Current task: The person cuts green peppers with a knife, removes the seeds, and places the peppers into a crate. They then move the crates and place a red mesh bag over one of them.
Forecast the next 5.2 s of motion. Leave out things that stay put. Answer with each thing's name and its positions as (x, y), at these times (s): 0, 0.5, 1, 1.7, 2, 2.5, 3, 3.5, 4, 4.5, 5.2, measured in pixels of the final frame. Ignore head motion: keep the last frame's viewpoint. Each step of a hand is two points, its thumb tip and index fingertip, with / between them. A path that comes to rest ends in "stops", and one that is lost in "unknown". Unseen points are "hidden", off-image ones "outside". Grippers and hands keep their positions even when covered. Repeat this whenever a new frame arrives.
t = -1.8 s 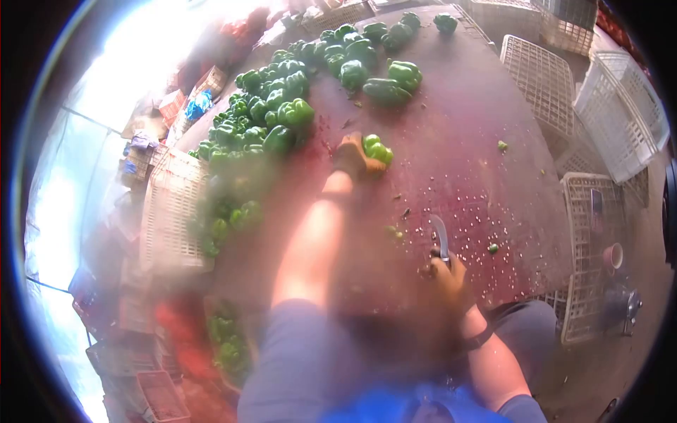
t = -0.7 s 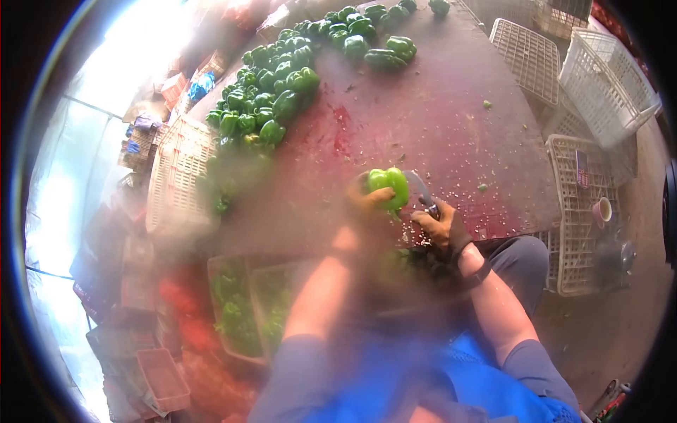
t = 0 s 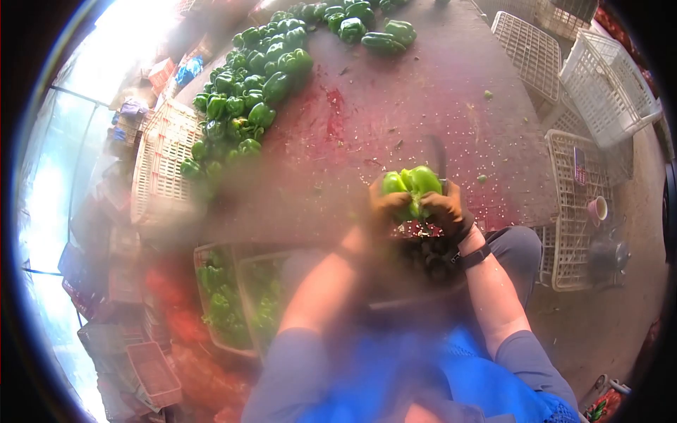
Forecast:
curved knife: (440, 161) (441, 158) (443, 156) (459, 152) (460, 149) (427, 170) (412, 183) (381, 248) (396, 196) (399, 194) (408, 174)
light green bell pepper: (411, 188) (423, 183) (417, 189) (414, 192) (408, 189) (224, 154) (209, 315) hidden hidden hidden hidden
blemished green bell pepper: hidden hidden hidden hidden hidden hidden hidden hidden (231, 132) (237, 126) (300, 150)
left hand: (404, 195)/(409, 180) (424, 212)/(407, 168) (422, 214)/(408, 168) (405, 186)/(411, 172) (403, 184)/(403, 170) (204, 163)/(213, 144) (197, 321)/(198, 318) (213, 305)/(205, 309) (225, 170)/(213, 167) (245, 136)/(223, 123) (301, 165)/(299, 129)
right hand: (423, 197)/(421, 186) (430, 180)/(429, 178) (431, 192)/(430, 169) (433, 192)/(431, 164) (436, 182)/(440, 163) (416, 202)/(414, 193) (409, 212)/(409, 206) (389, 264)/(395, 255) (392, 217)/(393, 213) (393, 213)/(394, 211) (406, 196)/(402, 184)

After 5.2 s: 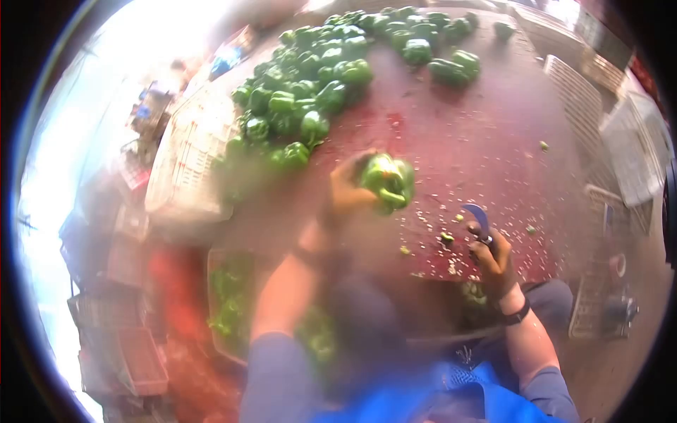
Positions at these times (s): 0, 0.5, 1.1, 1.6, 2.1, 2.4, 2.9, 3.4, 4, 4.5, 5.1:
curved knife: (480, 223) (464, 301) hidden hidden (471, 288) (494, 286) (493, 253) (484, 271) (498, 267) (505, 265) (506, 257)
blemished green bell pepper: (387, 182) (452, 303) (454, 345) (452, 339) (452, 328) (470, 316) (476, 280) (476, 275) (474, 281) (480, 291) (486, 291)
left hand: (380, 197)/(377, 154) (436, 305)/(436, 273) (437, 344)/(441, 325) (433, 343)/(426, 305) (444, 346)/(422, 298) (457, 324)/(450, 286) (474, 286)/(459, 266) (478, 287)/(467, 269) (467, 283)/(454, 266) (463, 298)/(468, 267) (473, 303)/(478, 276)
right hand: (476, 246)/(472, 231) (478, 307)/(479, 294) (464, 323)/(466, 314) (467, 319)/(470, 309) (469, 319)/(462, 306) (478, 317)/(474, 295) (493, 280)/(502, 254) (482, 291)/(495, 259) (487, 291)/(485, 279) (494, 286)/(486, 280) (491, 278)/(481, 272)

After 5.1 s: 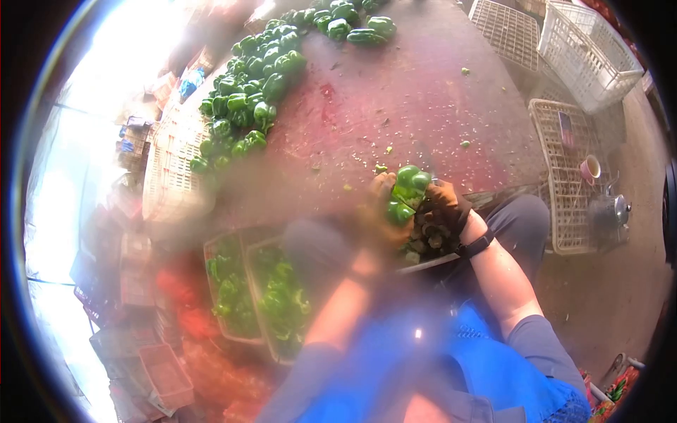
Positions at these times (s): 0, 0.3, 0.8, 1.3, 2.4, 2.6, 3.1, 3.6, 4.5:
curved knife: (429, 163) (430, 161) (427, 160) (421, 168) (403, 195) (400, 194) (409, 177) (397, 176) (397, 167)
blemished green bell pepper: (407, 192) (405, 196) (404, 197) (395, 205) (241, 250) (235, 282) (243, 325) hidden hidden
left hand: (404, 211)/(390, 177) (414, 214)/(394, 176) (415, 209)/(395, 178) (387, 204)/(391, 182) (226, 259)/(232, 239) (223, 285)/(226, 276) (247, 312)/(231, 318) (250, 307)/(232, 310) (264, 136)/(253, 143)
right hand: (417, 185)/(411, 185) (413, 193)/(409, 177) (411, 197)/(409, 181) (412, 211)/(406, 182) (410, 221)/(402, 205) (405, 216)/(398, 204) (414, 202)/(407, 189) (403, 200)/(397, 192) (391, 189)/(390, 183)

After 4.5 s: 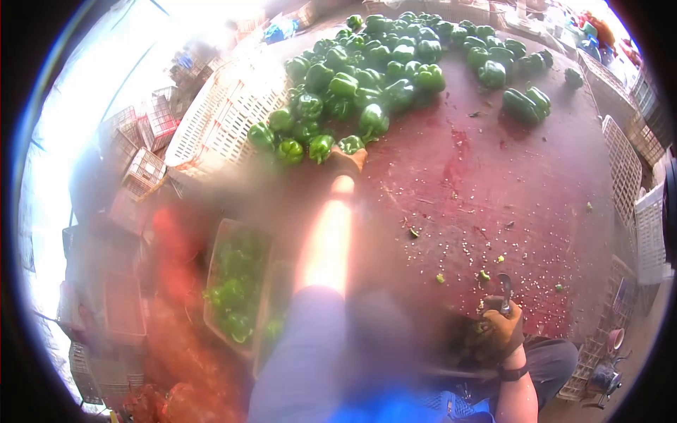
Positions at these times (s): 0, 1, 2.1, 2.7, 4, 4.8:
curved knife: (506, 292) (545, 310) (537, 316) (549, 319) (523, 307) (480, 315)
green bell pepper: (350, 146) (513, 320) (505, 299) (514, 328) (488, 322) (240, 265)
left hand: (364, 151)/(343, 149) (514, 343)/(514, 302) (505, 313)/(499, 281) (505, 336)/(512, 317) (492, 324)/(495, 318) (245, 268)/(237, 261)
right hand: (489, 312)/(489, 301) (518, 337)/(523, 309) (522, 342)/(522, 323) (520, 343)/(519, 333) (500, 327)/(503, 307) (471, 337)/(469, 324)

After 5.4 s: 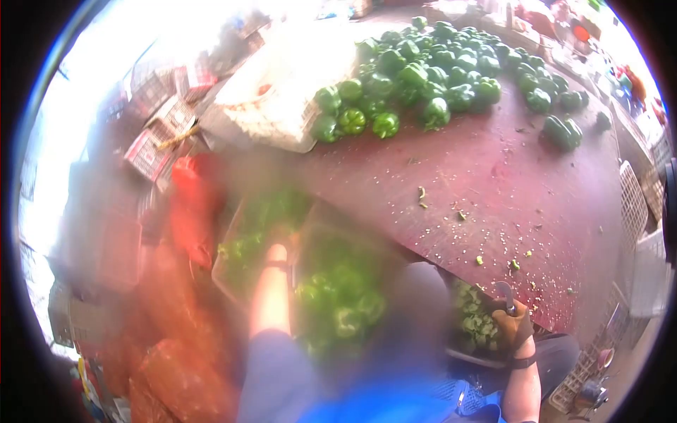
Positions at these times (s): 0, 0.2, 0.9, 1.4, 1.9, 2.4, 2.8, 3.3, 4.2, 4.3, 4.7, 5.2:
curved knife: (507, 296) (515, 287) (531, 277) (553, 275) (554, 274) (563, 292) (573, 301) (576, 296) (560, 292) (561, 294) (564, 290) (552, 282)
green bell pepper: (435, 112) (435, 112) (442, 120) (513, 209) (541, 271) (542, 276) (548, 304) (540, 300) (528, 307) (529, 309) (522, 300) (507, 291)
left hand: (298, 232)/(281, 219) (328, 198)/(315, 186) (451, 126)/(433, 112) (513, 223)/(515, 193) (544, 291)/(548, 266) (549, 295)/(551, 278) (562, 320)/(566, 309) (545, 316)/(551, 304) (534, 334)/(541, 299) (532, 334)/(540, 300) (528, 313)/(526, 285) (512, 303)/(507, 274)
right hand: (497, 314)/(497, 306) (503, 307)/(504, 295) (524, 295)/(521, 281) (540, 296)/(543, 282) (546, 300)/(551, 279) (548, 320)/(552, 300) (548, 327)/(562, 298) (546, 320)/(550, 308) (534, 321)/(536, 292) (534, 323)/(537, 291) (538, 308)/(537, 290) (523, 301)/(524, 287)

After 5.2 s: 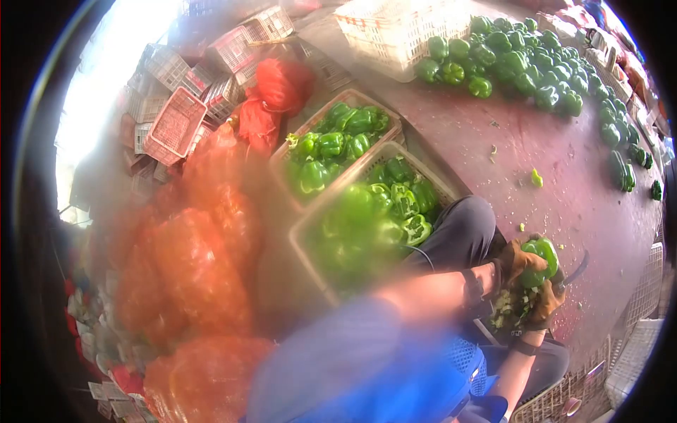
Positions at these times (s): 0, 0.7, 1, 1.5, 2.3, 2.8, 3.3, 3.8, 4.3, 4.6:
curved knife: (575, 272) (582, 273) (568, 267) (578, 275) (550, 269) (537, 271) (553, 271) (572, 275) (576, 277) (554, 283)
green bell pepper: (537, 261) (540, 273) (536, 276) (532, 262) hidden hidden hidden hidden hidden hidden
dark green bell pepper: (547, 97) (547, 97) (547, 97) (547, 97) (547, 97) (547, 97) (549, 94) (573, 162) (566, 264) (568, 257)
left hand: (543, 265)/(545, 241) (541, 281)/(550, 253) (537, 286)/(544, 258) (536, 262)/(539, 247) (442, 222)/(449, 199) (507, 139)/(506, 119) (556, 111)/(545, 84) (573, 173)/(574, 147) (560, 276)/(570, 248) (564, 275)/(569, 247)
right hand: (547, 277)/(551, 265) (551, 284)/(562, 264) (539, 283)/(552, 262) (550, 272)/(566, 260) (532, 285)/(541, 271) (532, 288)/(531, 281) (547, 279)/(545, 273) (564, 283)/(564, 275) (569, 288)/(563, 289) (549, 289)/(544, 290)

